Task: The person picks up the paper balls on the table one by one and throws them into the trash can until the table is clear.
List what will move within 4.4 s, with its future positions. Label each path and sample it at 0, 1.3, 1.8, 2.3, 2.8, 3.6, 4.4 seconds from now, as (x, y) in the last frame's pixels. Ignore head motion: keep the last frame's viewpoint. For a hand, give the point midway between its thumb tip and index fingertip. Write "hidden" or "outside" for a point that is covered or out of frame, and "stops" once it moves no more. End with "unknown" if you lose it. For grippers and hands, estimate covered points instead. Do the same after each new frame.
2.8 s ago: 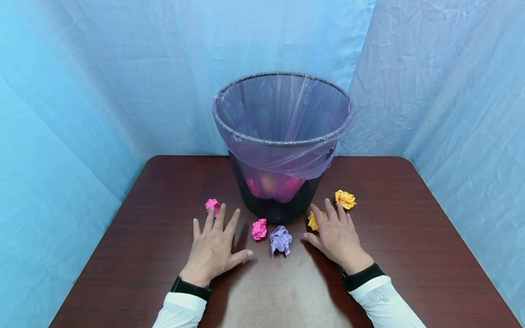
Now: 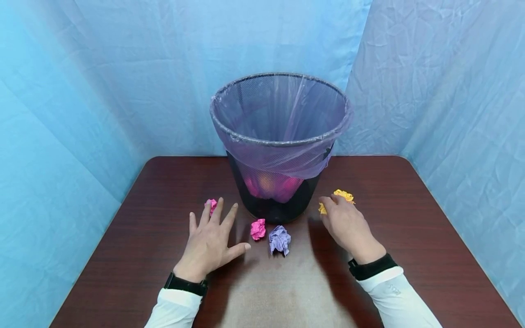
yellow crumpled paper ball: (322, 209) (332, 187) (338, 176) (344, 165) (352, 151) (361, 128) (363, 107)
right hand: (323, 208) (333, 186) (338, 177) (344, 165) (352, 152) (360, 127) (362, 105)

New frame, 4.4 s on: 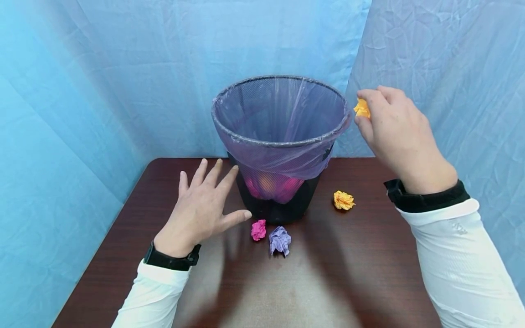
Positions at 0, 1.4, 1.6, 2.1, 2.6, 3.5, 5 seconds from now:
yellow crumpled paper ball: (362, 108) (331, 103) (329, 105) (329, 106) (316, 126) hidden hidden
right hand: (360, 107) (329, 101) (327, 103) (326, 104) (326, 103) (328, 103) (342, 121)

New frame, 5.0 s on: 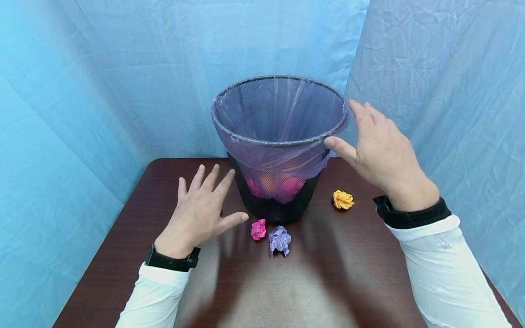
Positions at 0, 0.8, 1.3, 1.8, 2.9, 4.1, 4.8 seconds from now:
right hand: (340, 120) (337, 150) (329, 167) (324, 179) unknown

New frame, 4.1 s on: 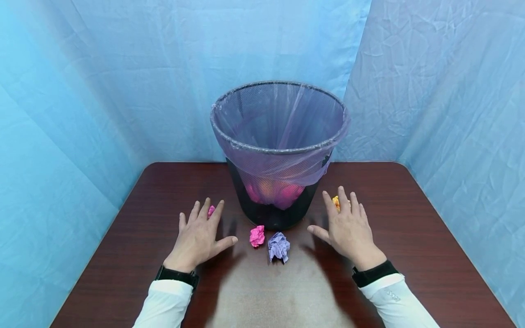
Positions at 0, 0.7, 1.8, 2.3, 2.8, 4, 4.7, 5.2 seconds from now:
pink crumpled paper ball: (212, 210) (212, 210) (212, 210) (212, 210) (211, 212) (219, 224) (215, 213) (212, 200)
left hand: (231, 219) (229, 214) (226, 212) (222, 213) (220, 213) (220, 220) (217, 210) (215, 198)

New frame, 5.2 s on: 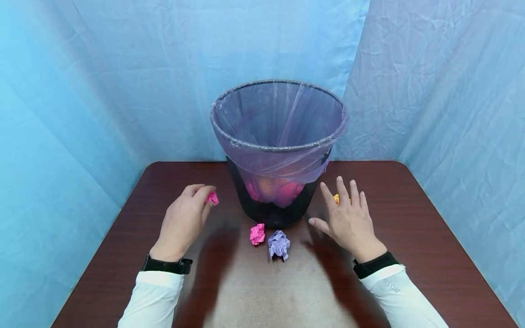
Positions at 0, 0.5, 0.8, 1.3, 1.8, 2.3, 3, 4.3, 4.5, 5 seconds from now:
pink crumpled paper ball: (212, 199) (205, 180) (202, 171) (194, 153) (192, 136) (201, 123) (228, 119) (241, 128) (241, 128) (248, 140)
left hand: (215, 196) (208, 178) (205, 169) (198, 151) (196, 133) (207, 121) (232, 114) (243, 124) (243, 124) (241, 120)
right hand: (318, 202) (319, 196) (319, 194) stops

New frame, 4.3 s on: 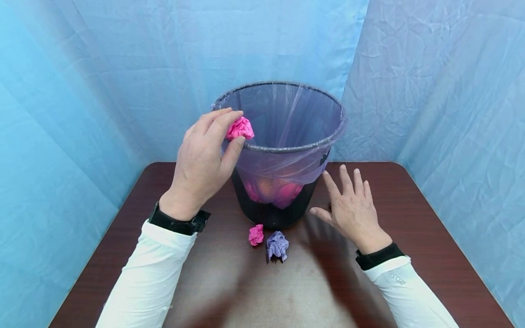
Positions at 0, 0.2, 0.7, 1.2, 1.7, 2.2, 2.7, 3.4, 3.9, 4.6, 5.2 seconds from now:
pink crumpled paper ball: (240, 128) (240, 128) (248, 141) hidden hidden hidden hidden hidden hidden hidden hidden
left hand: (243, 125) (243, 125) (241, 121) (241, 122) (241, 123) (232, 130) (229, 146) (227, 163) (224, 178) (226, 198) (229, 210)

